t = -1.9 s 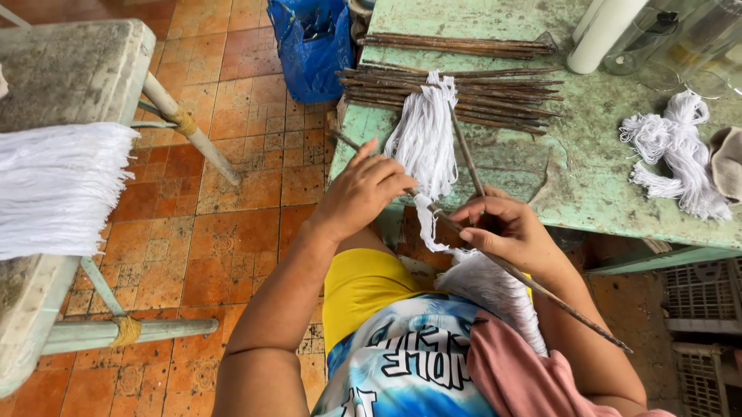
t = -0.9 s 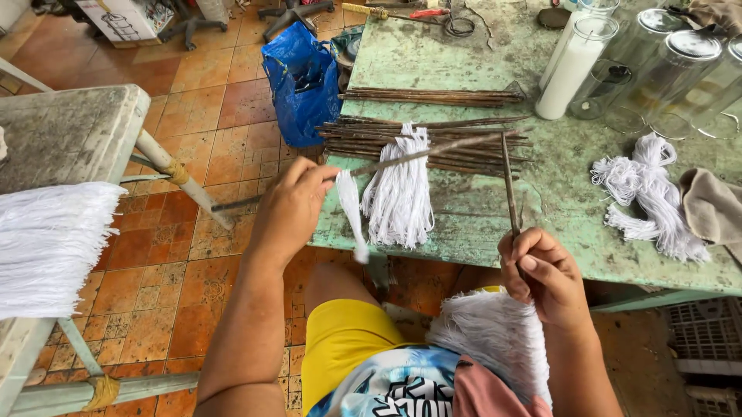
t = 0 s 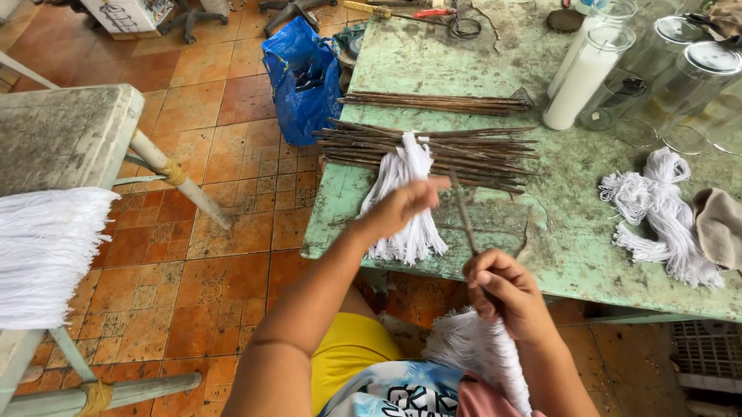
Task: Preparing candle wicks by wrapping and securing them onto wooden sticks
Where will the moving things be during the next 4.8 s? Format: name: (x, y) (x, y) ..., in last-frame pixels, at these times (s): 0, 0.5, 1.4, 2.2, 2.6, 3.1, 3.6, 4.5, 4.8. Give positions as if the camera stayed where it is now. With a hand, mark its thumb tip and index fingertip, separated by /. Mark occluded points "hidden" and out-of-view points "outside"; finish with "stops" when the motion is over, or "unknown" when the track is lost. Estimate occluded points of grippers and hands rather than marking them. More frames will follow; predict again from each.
wooden stick with a thick bundle of white wicks: (493, 310) (414, 364) (405, 333) (399, 311) (385, 306) (364, 313) (379, 320) (372, 319) (382, 324)
left hand: (430, 197)/(447, 183) (360, 269)/(382, 287) (289, 266)/(311, 281) (278, 258)/(307, 263) (298, 263)/(324, 269) (319, 271)/(366, 268) (354, 276)/(395, 298) (335, 267)/(383, 286) (368, 288)/(413, 305)
right hand: (478, 277)/(478, 280) (377, 342)/(375, 319) (503, 407)/(496, 377) (501, 367)/(475, 327) (452, 356)/(433, 319) (423, 370)/(413, 325) (498, 313)/(490, 269) (422, 407)/(412, 324) (410, 395)/(414, 312)

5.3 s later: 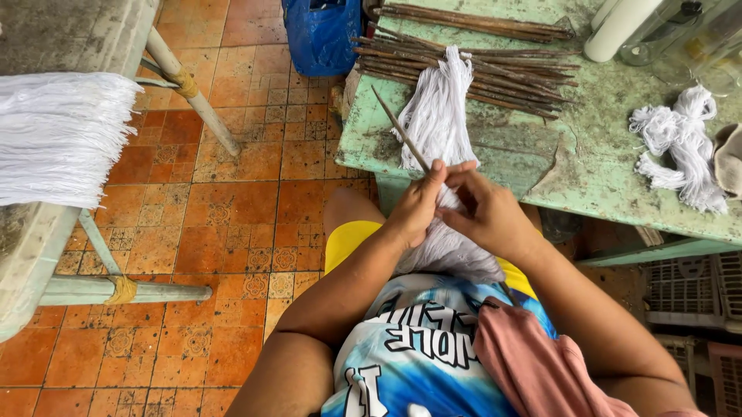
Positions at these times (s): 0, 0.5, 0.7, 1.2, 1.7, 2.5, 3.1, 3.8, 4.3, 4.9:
wooden stick with a thick bundle of white wicks: (446, 203) (480, 198) stops
left hand: (443, 160)/(474, 166) (409, 216)/(414, 203) (425, 205)/(431, 188) (434, 181)/(434, 179) (422, 174)/(422, 176) (446, 194)/(446, 194) (435, 187)/(446, 179) (446, 196)/(448, 198) (454, 208)/(454, 200) (439, 191)/(435, 197)
right hand: (436, 221)/(447, 189) (465, 195)/(459, 185) (462, 201)/(459, 198) (463, 195)/(464, 195) (461, 194)/(460, 192) (459, 207)/(458, 190) (454, 201)/(456, 197) stops

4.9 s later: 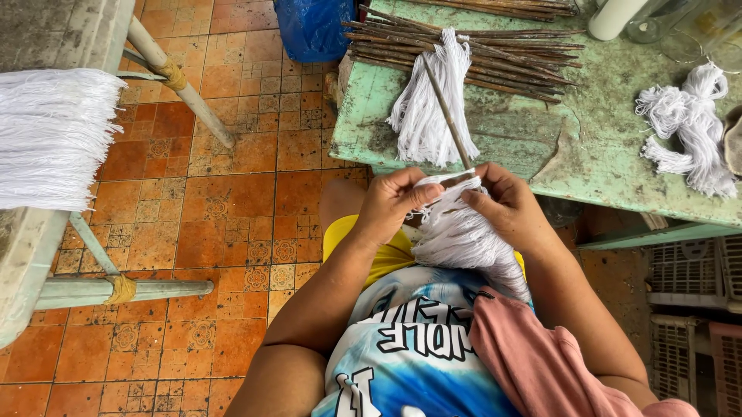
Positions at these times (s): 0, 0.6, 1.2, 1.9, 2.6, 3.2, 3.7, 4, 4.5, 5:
left hand: (436, 184)/(432, 190) (445, 185)/(447, 182) (439, 187)/(441, 193) (440, 185)/(440, 188) (417, 157)/(422, 163) (449, 206)/(443, 196) (435, 178)/(442, 179) (449, 201)/(452, 195) (452, 194)/(450, 191) (431, 182)/(432, 183)
right hand: (456, 196)/(458, 188) (473, 193)/(471, 183) (454, 194)/(456, 195) (460, 191)/(461, 194) (457, 204)/(451, 177) (462, 196)/(454, 186) (468, 195)/(460, 192) (463, 190)/(460, 187) stops

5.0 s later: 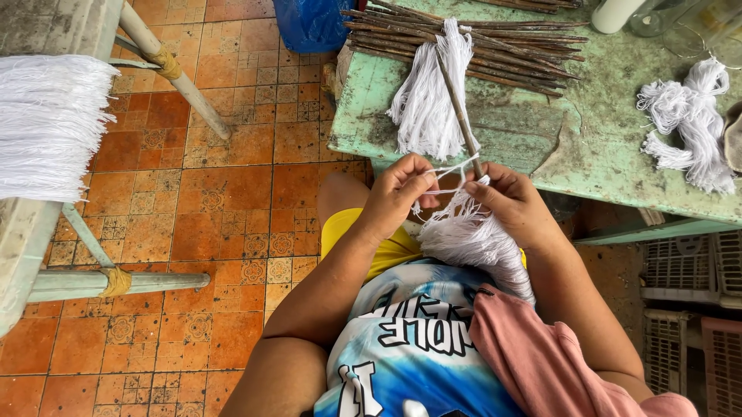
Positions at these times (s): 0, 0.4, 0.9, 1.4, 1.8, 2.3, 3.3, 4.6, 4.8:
left hand: (432, 176)/(433, 177) (436, 187)/(448, 160) (435, 177)/(439, 178) (448, 192)/(441, 193) (441, 183)/(438, 192) (435, 175)/(440, 177) (436, 187)/(444, 180) (439, 180)/(436, 179) (434, 172)/(432, 173)
right hand: (463, 187)/(460, 183) (470, 191)/(461, 182) (473, 201)/(468, 173) (466, 191)/(463, 185) (462, 195)/(462, 191) (465, 191)/(464, 191) (464, 191)/(460, 189) (458, 189)/(458, 188) (467, 181)/(461, 186)

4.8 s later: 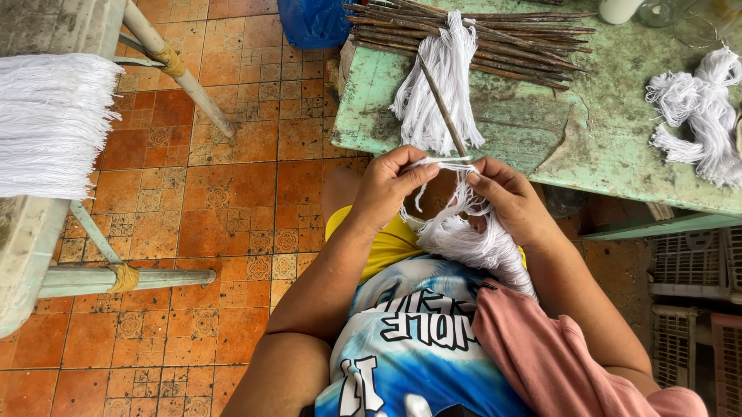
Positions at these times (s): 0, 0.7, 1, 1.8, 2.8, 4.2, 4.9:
left hand: (436, 168)/(434, 169) (428, 159)/(426, 162) (429, 168)/(431, 170) (419, 157)/(429, 161) (417, 162)/(430, 162) (427, 167)/(427, 166) (438, 182)/(432, 182)
right hand: (469, 177)/(464, 182) (473, 187)/(464, 173) (477, 190)/(465, 174) stops

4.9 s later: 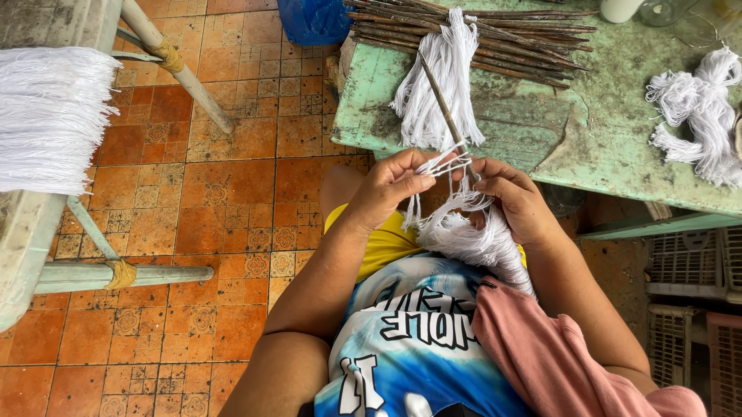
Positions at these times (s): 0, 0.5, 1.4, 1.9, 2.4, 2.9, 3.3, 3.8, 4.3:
left hand: (439, 178)/(433, 179) (440, 187)/(432, 187) (447, 180)/(448, 157) (418, 144)/(423, 149) (468, 183)/(465, 174) (436, 154)/(432, 151) (437, 159)/(434, 162) (442, 166)/(446, 168) (389, 168)/(398, 175)
right hand: (478, 188)/(463, 177) (477, 189)/(462, 179) (472, 178)/(465, 185) (464, 183)/(465, 170) (463, 195)/(461, 173) (464, 196)/(458, 172) (459, 194)/(455, 173) (456, 188)/(457, 171) (470, 186)/(466, 165)

